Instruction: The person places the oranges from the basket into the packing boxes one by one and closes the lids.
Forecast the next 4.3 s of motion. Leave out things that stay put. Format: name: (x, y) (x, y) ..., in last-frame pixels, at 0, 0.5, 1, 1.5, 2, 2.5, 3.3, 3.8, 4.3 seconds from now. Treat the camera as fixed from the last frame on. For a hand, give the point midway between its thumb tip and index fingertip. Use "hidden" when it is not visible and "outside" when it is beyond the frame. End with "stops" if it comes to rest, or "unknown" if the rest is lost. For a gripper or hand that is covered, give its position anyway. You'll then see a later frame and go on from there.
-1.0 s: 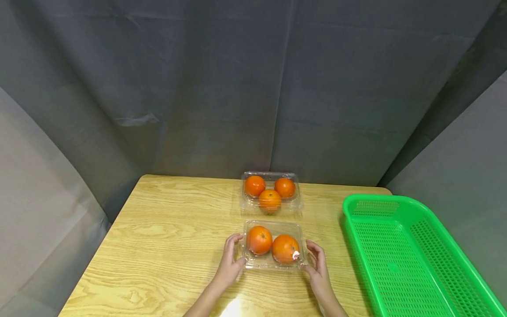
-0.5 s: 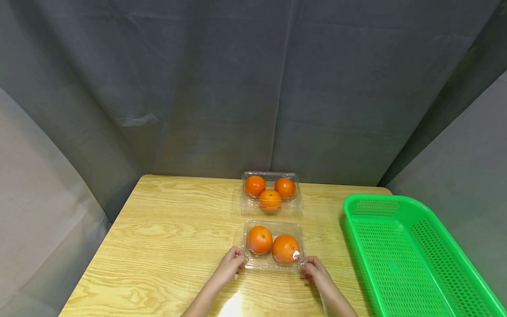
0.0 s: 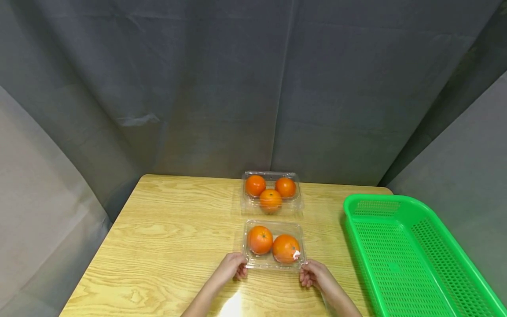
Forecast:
clear plastic box with two oranges: (273, 245) (274, 245) (274, 245) (274, 245) (274, 245) (274, 245) (275, 240) (275, 235) hidden
left hand: (255, 260) (254, 261) (254, 261) (253, 253) (261, 248) (265, 251) (266, 246) (267, 241) unknown
right hand: (307, 265) (308, 266) (307, 265) (310, 257) (305, 253) (298, 254) (299, 249) (299, 243) unknown

